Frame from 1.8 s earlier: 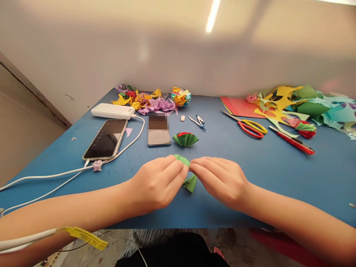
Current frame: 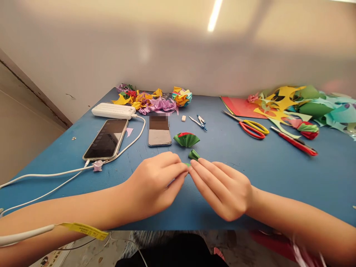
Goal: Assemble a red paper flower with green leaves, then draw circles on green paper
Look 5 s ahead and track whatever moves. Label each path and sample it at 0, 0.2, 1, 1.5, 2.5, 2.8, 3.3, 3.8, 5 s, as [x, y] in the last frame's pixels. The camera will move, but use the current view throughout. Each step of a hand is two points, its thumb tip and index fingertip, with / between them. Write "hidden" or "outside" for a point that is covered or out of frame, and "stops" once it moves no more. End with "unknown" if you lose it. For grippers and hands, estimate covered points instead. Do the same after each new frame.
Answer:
thin wire: hidden hidden hidden [243, 154] [245, 165] [247, 164] [251, 163] hidden [250, 157]
left hand: [183, 172]/[187, 174] [185, 183]/[187, 177] [187, 187]/[189, 177] [184, 178]/[188, 178] [183, 180]/[191, 175] [185, 175]/[190, 171] [185, 172]/[189, 171] [184, 171]/[192, 170] [183, 174]/[191, 170]
right hand: [199, 187]/[191, 173] [200, 177]/[194, 170] [201, 174]/[195, 174] [200, 175]/[195, 172] [201, 180]/[195, 174] [197, 174]/[194, 172] [199, 172]/[194, 172] [198, 169]/[195, 172] [201, 175]/[194, 171]

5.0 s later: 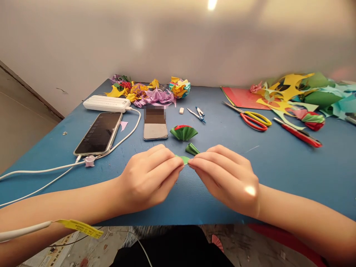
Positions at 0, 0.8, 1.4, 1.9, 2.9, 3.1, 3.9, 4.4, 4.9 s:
light green pleated paper leaf: [185, 160] [183, 160] [187, 164] [185, 160] [181, 171] [184, 163] [177, 160] stops
thin wire: [250, 150] hidden hidden hidden hidden hidden [243, 147] [243, 154] [242, 163]
left hand: [177, 169]/[185, 165] [179, 174]/[186, 172] [181, 174]/[182, 170] [178, 168]/[183, 166] [179, 166]/[182, 169] [183, 180]/[183, 173] [176, 175]/[176, 171] [177, 179]/[182, 171] [177, 174]/[178, 168]
right hand: [197, 170]/[189, 165] [198, 179]/[191, 173] [193, 176]/[189, 171] [194, 175]/[189, 169] [197, 184]/[188, 170] [197, 177]/[190, 172] [191, 173]/[185, 169] [195, 170]/[187, 170] [193, 169]/[185, 169]

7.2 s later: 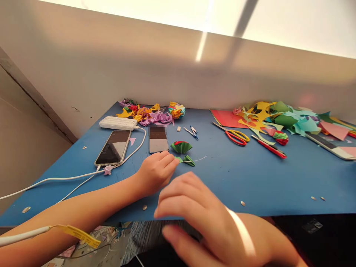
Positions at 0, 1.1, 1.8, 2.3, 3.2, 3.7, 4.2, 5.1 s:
light green pleated paper leaf: [179, 159] [178, 157] [177, 158] [176, 159] [179, 165] hidden hidden [181, 168]
thin wire: [196, 159] [221, 152] [221, 156] hidden hidden hidden hidden [219, 158]
left hand: [175, 166]/[176, 166] [175, 163]/[179, 161] [175, 165]/[181, 162] [177, 175]/[181, 170] [179, 177]/[182, 172] [178, 174]/[182, 171] [178, 176]/[181, 172] [178, 171]/[179, 171]
right hand: [171, 206]/[163, 194] [184, 165]/[182, 162] [186, 166]/[184, 164] [187, 169]/[184, 168] [189, 173]/[185, 173] stops

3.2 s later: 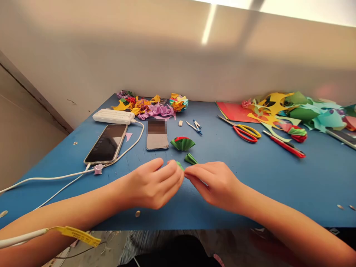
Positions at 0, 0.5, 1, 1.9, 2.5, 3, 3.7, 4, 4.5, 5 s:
green pleated paper leaf: [190, 159] [190, 159] [190, 159] [190, 159] [190, 159] [190, 159] [190, 159] [190, 159] [188, 162] [205, 150]
thin wire: hidden hidden hidden [231, 160] hidden hidden hidden hidden [251, 164] [251, 164]
left hand: [178, 181]/[182, 175] [178, 178]/[182, 174] [177, 181]/[181, 175] [177, 174]/[178, 174] [175, 174]/[179, 174] [176, 178]/[179, 175] [170, 162]/[170, 161] [170, 161]/[170, 162] [170, 155]/[171, 156] [179, 136]/[174, 139]
right hand: [190, 175]/[186, 175] [188, 178]/[186, 176] [190, 176]/[186, 175] [191, 176]/[188, 175] [194, 180]/[187, 171] [192, 178]/[187, 172] [201, 154]/[200, 154] [211, 138]/[213, 143] [188, 165]/[192, 163] [202, 148]/[200, 150]

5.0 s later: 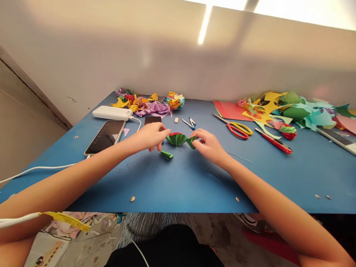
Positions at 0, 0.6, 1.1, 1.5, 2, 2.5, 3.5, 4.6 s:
green pleated paper leaf: [192, 142] [197, 145] [199, 144] [192, 151] [188, 152] [188, 151] [186, 149] [182, 159]
red paper flower with green base: [176, 139] [179, 146] [183, 151] [181, 148] [178, 148] [178, 149] [177, 157] [178, 150]
left hand: [172, 131]/[168, 134] [177, 144]/[178, 144] [172, 149]/[179, 150] [170, 145]/[175, 149] [180, 149]/[184, 141] [178, 152]/[178, 151] [179, 149]/[178, 148] [182, 164]/[178, 170]
right hand: [194, 142]/[192, 144] [198, 145]/[192, 147] [204, 146]/[199, 146] [198, 149]/[189, 144] [192, 152]/[183, 149] [192, 150]/[182, 146] [191, 148]/[187, 144] [188, 160]/[184, 162]

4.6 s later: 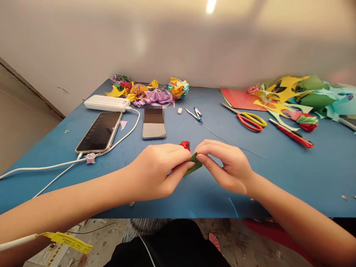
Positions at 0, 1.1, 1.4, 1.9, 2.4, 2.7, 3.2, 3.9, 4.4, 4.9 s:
green pleated paper leaf: [194, 164] [197, 176] [191, 175] [194, 178] [192, 178] [193, 175] [192, 177] [191, 182] [191, 188] [193, 186]
red paper flower with green base: [185, 148] [187, 154] [188, 160] [190, 167] [190, 167] [186, 165] [189, 166] [186, 177] [181, 194] hidden
left hand: [189, 165]/[185, 173] [184, 155]/[182, 157] [188, 158]/[185, 164] [192, 167]/[189, 173] [186, 166]/[187, 175] [186, 165]/[184, 171] [188, 165]/[184, 170] [188, 169]/[182, 174] [189, 173]/[181, 178] [192, 172]/[181, 178]
right hand: [197, 160]/[193, 163] [199, 168]/[195, 169] [195, 167]/[194, 165] [197, 166]/[196, 167] [198, 165]/[194, 168] [199, 164]/[195, 166] [200, 166]/[192, 167] [196, 170]/[194, 174] [198, 173]/[192, 177] [198, 175]/[191, 173]

